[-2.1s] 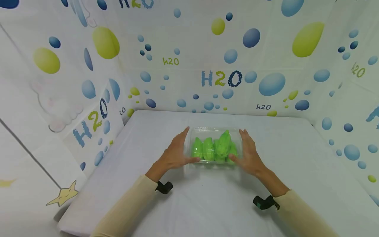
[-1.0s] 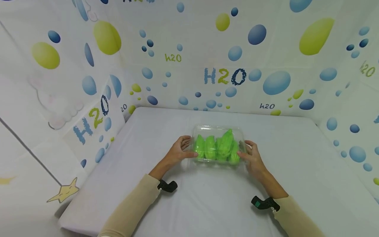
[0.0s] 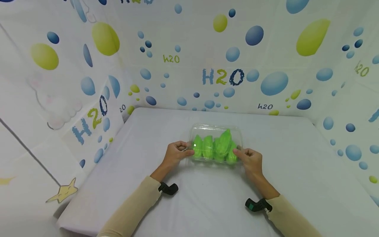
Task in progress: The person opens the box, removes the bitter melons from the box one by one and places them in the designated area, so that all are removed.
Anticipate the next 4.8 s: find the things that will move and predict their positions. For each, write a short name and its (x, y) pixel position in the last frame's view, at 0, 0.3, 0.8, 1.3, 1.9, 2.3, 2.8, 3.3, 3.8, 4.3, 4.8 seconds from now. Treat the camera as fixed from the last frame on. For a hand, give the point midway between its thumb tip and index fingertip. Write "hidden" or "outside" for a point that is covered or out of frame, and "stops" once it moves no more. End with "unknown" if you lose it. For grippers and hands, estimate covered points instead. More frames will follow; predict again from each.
clear plastic clamshell box: (216, 144) (216, 144) (216, 142) (215, 142) (214, 140) (215, 137) (214, 136) (213, 137) (214, 140) (213, 144) (213, 147)
left hand: (187, 150) (187, 153) (187, 153) (183, 145) (181, 132) (187, 129) (187, 132) (186, 136) (186, 139) (186, 141) (186, 143)
right hand: (234, 154) (235, 156) (236, 154) (235, 142) (236, 129) (236, 117) (238, 112) (235, 116) (234, 121) (233, 126) (232, 132)

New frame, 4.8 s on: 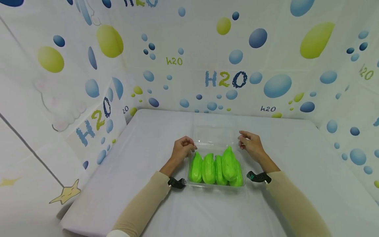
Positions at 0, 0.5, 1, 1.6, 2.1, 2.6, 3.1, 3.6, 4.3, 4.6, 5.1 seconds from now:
clear plastic clamshell box: (216, 149) (216, 153) (216, 154) (215, 154) (213, 153) (211, 151) (210, 150) (208, 150) stops
green bitter melon: (230, 165) (230, 165) (230, 165) (230, 165) (230, 165) (230, 165) (230, 165) (221, 157) (216, 158) stops
left hand: (189, 145) (189, 145) (189, 145) (189, 145) (188, 144) (186, 143) (186, 141) (183, 139) (181, 136) stops
right hand: (234, 134) (235, 137) (236, 137) (240, 135) (234, 132) (224, 138) (219, 144) (213, 146) (209, 148) (208, 149) (205, 151)

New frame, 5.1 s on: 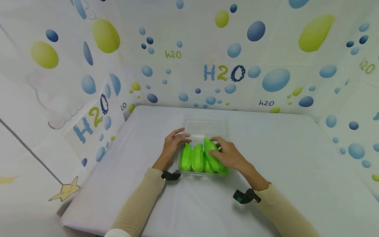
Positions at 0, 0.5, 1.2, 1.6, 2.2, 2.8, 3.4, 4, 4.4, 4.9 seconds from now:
green bitter melon: (213, 155) (213, 156) (213, 154) (216, 150) (221, 142) (226, 141) (231, 139) (234, 138) stops
right hand: (204, 146) (203, 147) (203, 145) (207, 142) (213, 135) (219, 131) (225, 129) (229, 129) (231, 129) (232, 130)

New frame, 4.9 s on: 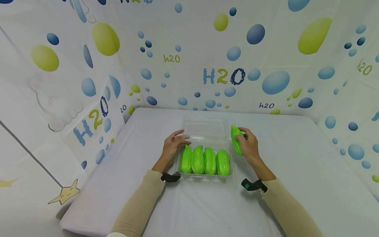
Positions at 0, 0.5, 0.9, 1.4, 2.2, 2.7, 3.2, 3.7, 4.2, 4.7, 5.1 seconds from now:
right hand: (232, 132) (234, 134) (234, 135) (234, 138) (234, 139) (233, 139) (234, 138) (238, 132) (233, 128) (219, 136) (212, 146)

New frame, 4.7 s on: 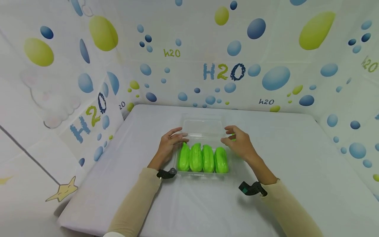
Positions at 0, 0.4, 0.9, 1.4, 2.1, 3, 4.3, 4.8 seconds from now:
green bitter melon: (221, 160) (221, 160) (219, 162) (216, 160) (215, 159) (216, 154) (228, 134) (231, 132)
right hand: (219, 134) (212, 144) (212, 150) (210, 157) (210, 158) (209, 150) (221, 131) (226, 129)

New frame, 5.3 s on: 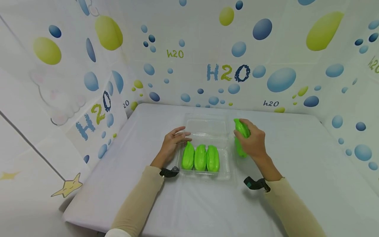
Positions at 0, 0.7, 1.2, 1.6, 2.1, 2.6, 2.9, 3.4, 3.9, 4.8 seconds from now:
green bitter melon: (242, 130) (250, 129) (253, 134) (253, 140) (252, 142) (250, 144) (249, 144) (247, 146) stops
right hand: (233, 126) (241, 125) (245, 127) (245, 129) (244, 132) (247, 130) (246, 133) (242, 135) (242, 134) (245, 130)

